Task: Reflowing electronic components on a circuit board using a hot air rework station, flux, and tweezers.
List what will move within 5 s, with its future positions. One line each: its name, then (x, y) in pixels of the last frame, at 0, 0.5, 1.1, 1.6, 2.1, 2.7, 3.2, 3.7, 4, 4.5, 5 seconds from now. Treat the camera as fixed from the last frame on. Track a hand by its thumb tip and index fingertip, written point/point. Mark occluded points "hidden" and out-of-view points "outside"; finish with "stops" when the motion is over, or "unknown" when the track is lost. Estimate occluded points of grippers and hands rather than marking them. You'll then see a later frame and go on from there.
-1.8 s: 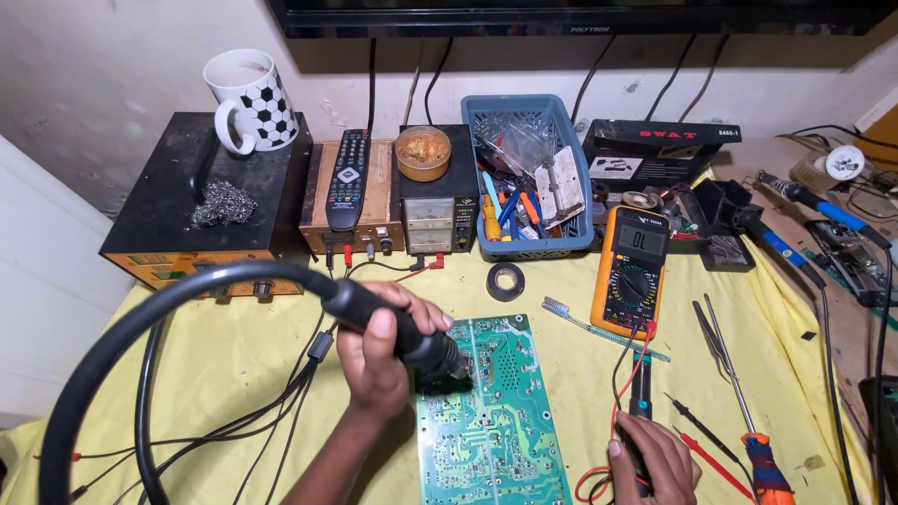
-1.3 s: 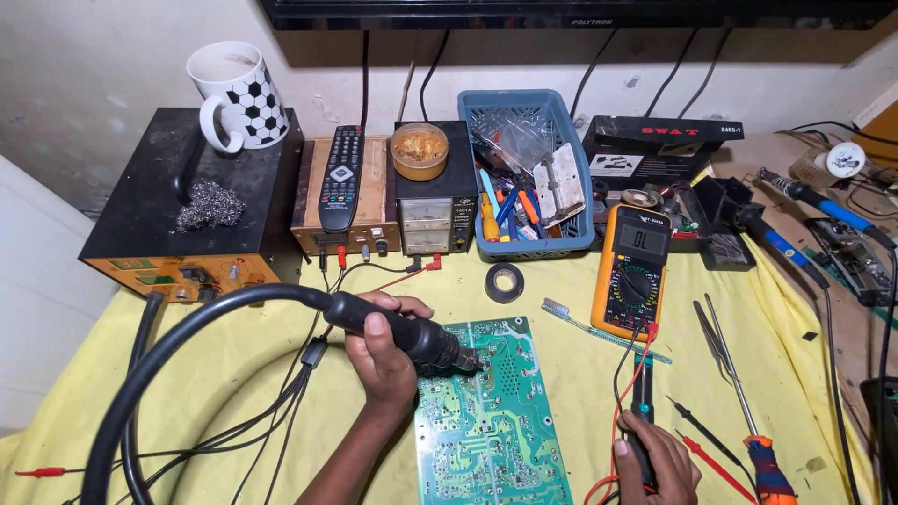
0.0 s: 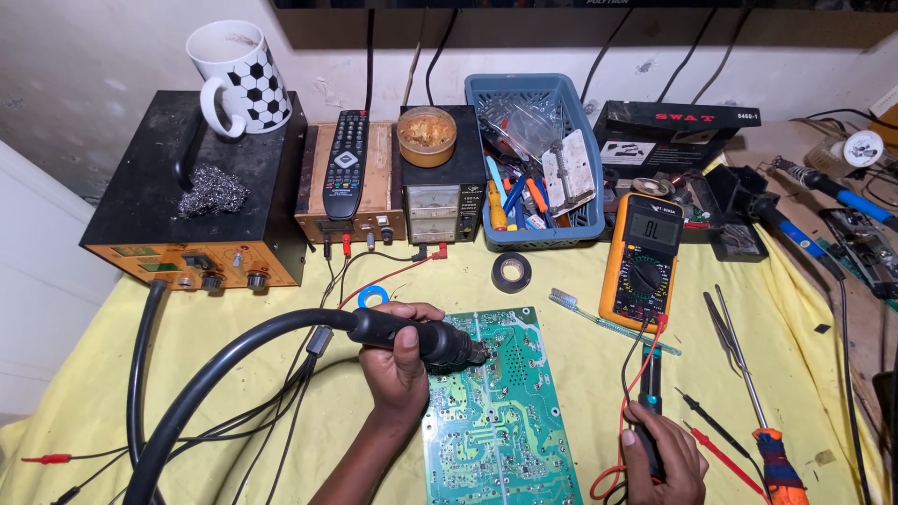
metal tweezers: (721, 328) (721, 328) (721, 328) (721, 328) (721, 328) (721, 328) (719, 324) (734, 321) (768, 285) (511, 119) (466, 120)
right hand: (625, 432)/(627, 409) (626, 434)/(629, 409) (625, 434)/(627, 409) (627, 434)/(626, 411) (626, 435)/(627, 411) (697, 420)/(693, 393) (713, 335)/(725, 322) (730, 343)/(738, 335) (767, 274)/(769, 274) (495, 112)/(492, 110) (452, 112)/(453, 116)

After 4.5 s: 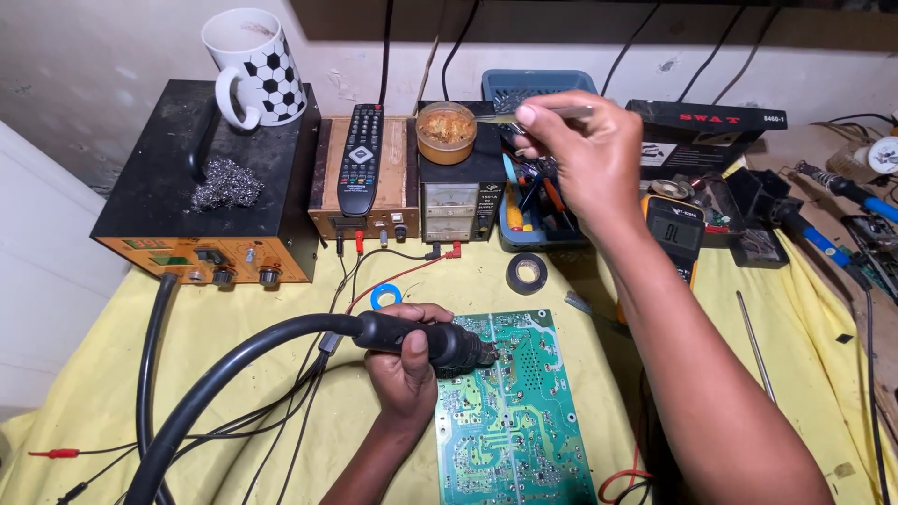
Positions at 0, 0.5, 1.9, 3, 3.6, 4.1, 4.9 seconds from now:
metal tweezers: (537, 116) (488, 116) (499, 108) (566, 365) (563, 363) (564, 365) (561, 377)
right hand: (523, 109)/(520, 106) (475, 108)/(476, 111) (488, 98)/(493, 100) (569, 366)/(565, 354) (565, 364)/(563, 353) (567, 366)/(564, 353) (562, 379)/(557, 367)

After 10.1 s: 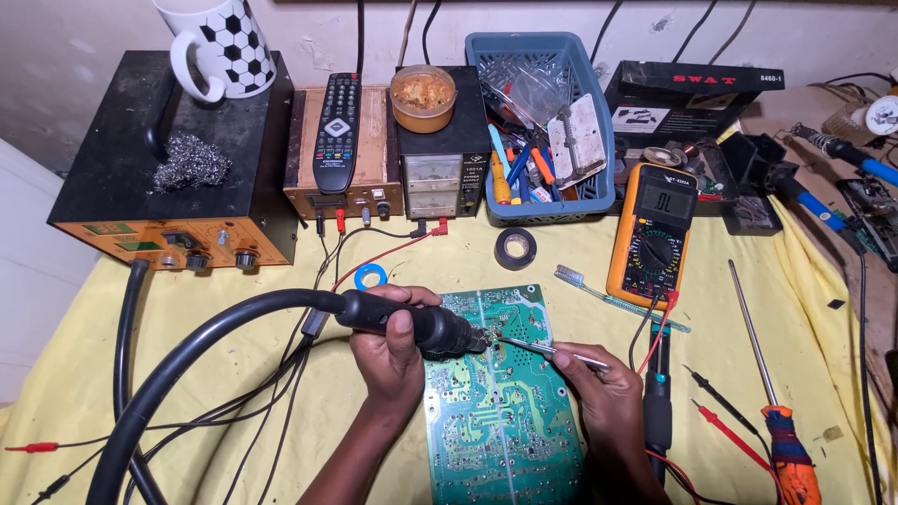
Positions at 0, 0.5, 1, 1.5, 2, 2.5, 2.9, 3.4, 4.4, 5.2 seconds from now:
metal tweezers: (553, 352) (552, 347) (551, 351) (551, 358) (553, 357) (596, 365) (587, 370) (585, 370) (577, 369) (577, 369)
right hand: (558, 356)/(552, 343) (553, 351)/(551, 336) (557, 353)/(552, 343) (554, 361)/(549, 349) (556, 362)/(550, 348) (606, 371)/(603, 358) (595, 373)/(591, 360) (593, 375)/(586, 361) stops

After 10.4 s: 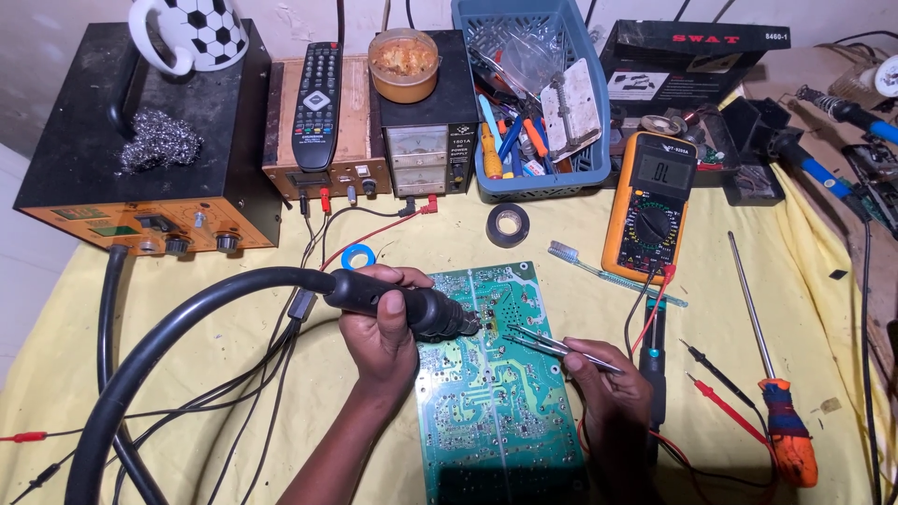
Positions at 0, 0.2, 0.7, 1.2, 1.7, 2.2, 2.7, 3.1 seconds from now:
metal tweezers: (563, 351) (561, 344) (569, 314) (555, 301) (539, 318) (535, 323) stops
right hand: (572, 360)/(564, 344) (569, 350)/(564, 336) (581, 319)/(580, 305) (571, 318)/(563, 291) (551, 323)/(542, 313) (543, 331)/(534, 316) stops

